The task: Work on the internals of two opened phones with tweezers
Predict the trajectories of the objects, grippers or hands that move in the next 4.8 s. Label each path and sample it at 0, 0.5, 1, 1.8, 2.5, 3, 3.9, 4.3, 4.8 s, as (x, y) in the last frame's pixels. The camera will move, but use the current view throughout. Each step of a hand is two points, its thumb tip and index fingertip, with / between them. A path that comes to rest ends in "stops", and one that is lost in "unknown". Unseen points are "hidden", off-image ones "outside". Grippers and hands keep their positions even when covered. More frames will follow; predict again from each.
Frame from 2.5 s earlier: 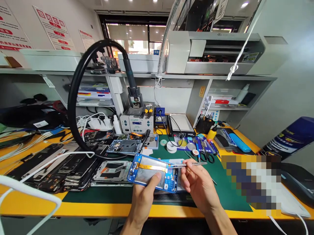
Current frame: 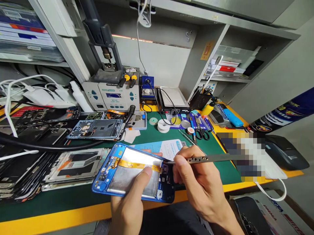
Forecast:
metal tweezers with holes: (204, 159) (198, 157) (197, 152) (197, 153) (199, 155) (197, 152) stops
left hand: (154, 164)/(144, 150) (154, 163)/(143, 149) (152, 160)/(139, 149) (155, 163)/(137, 150) (153, 160)/(141, 147) (152, 159)/(138, 144) (154, 160)/(140, 147) stops
right hand: (180, 161)/(177, 169) (179, 158)/(178, 168) (184, 151)/(185, 163) (185, 151)/(186, 164) (179, 160)/(182, 172) (178, 159)/(178, 168) (176, 163)/(173, 167) (176, 164)/(172, 169) (175, 162)/(172, 167)

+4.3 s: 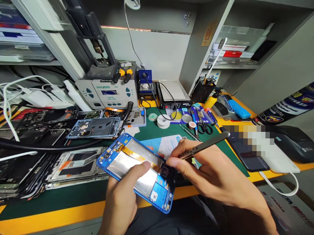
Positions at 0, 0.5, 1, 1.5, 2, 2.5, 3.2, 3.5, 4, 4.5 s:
opened blue phone frame: (136, 172) (136, 173) (136, 172) (137, 173) (137, 173) (138, 170) (132, 168) (129, 170) (128, 168) (129, 167)
metal tweezers with holes: (196, 149) (197, 148) (196, 148) (194, 142) (196, 143) (196, 143) (192, 137) (192, 142) (182, 139) (180, 138)
left hand: (151, 158)/(139, 145) (151, 157)/(138, 144) (151, 156)/(140, 145) (149, 157)/(140, 143) (151, 158)/(138, 143) (151, 156)/(140, 146) (144, 154)/(137, 141) (129, 150)/(132, 144) (119, 143)/(133, 144) (122, 142)/(135, 145)
right hand: (173, 163)/(169, 168) (172, 160)/(169, 166) (171, 162)/(170, 165) (174, 152)/(181, 167) (176, 151)/(177, 162) (174, 153)/(180, 168) (176, 140)/(178, 150) (175, 139)/(180, 150) (166, 137)/(174, 151) (163, 138)/(172, 153)

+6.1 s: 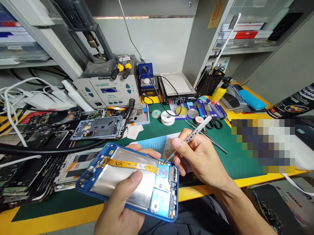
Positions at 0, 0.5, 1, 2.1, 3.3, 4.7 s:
opened blue phone frame: (130, 181) (129, 181) (129, 182) (148, 198) (150, 153) (152, 156)
metal tweezers with holes: (189, 138) (194, 140) (199, 146) (207, 143) (220, 130) (207, 142)
right hand: (173, 139)/(180, 155) (175, 141)/(183, 154) (176, 149)/(181, 161) (198, 172)/(199, 191) (191, 134)/(190, 125) (185, 138)/(180, 135)

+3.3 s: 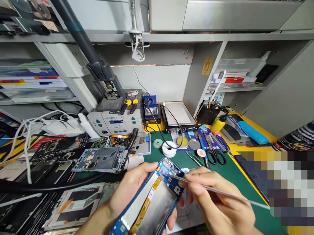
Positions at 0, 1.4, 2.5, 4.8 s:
opened blue phone frame: (149, 204) (151, 207) (151, 209) (136, 215)
metal tweezers with holes: (216, 191) (204, 202) (212, 203) (199, 165)
left hand: (154, 165)/(163, 166) (158, 170)/(191, 207) (160, 170)/(192, 211) (161, 169)/(169, 226)
right hand: (189, 186)/(187, 181) (183, 191)/(178, 188) (184, 190)/(179, 192) (169, 168)/(172, 183)

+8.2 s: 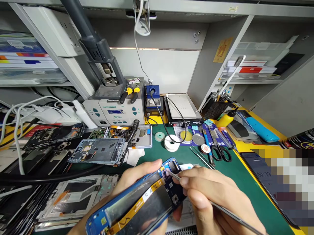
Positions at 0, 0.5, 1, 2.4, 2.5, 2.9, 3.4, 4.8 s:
metal tweezers with holes: (216, 205) (212, 209) (213, 207) (220, 161) (218, 158) (210, 153) stops
right hand: (185, 187)/(181, 188) (178, 191)/(180, 214) (181, 193)/(179, 192) (191, 159)/(185, 183) (190, 157)/(184, 184) (189, 150)/(187, 171) (190, 151)/(187, 168) (186, 149)/(186, 178)

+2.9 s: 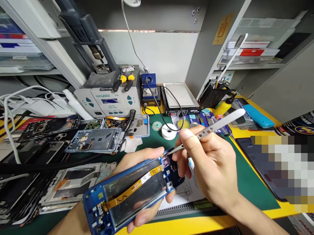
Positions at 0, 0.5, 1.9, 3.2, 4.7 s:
opened blue phone frame: (135, 189) (136, 189) (135, 187) (154, 182) (155, 186)
metal tweezers with holes: (204, 133) (203, 134) (203, 135) (199, 175) (202, 174)
left hand: (155, 148)/(174, 207) (154, 146)/(175, 207) (154, 144)/(174, 205) (147, 148)/(169, 148) (145, 151)/(166, 146)
right hand: (183, 132)/(181, 152) (184, 133)/(182, 149) (180, 131)/(180, 159) (173, 169)/(168, 170) (171, 168)/(166, 170)

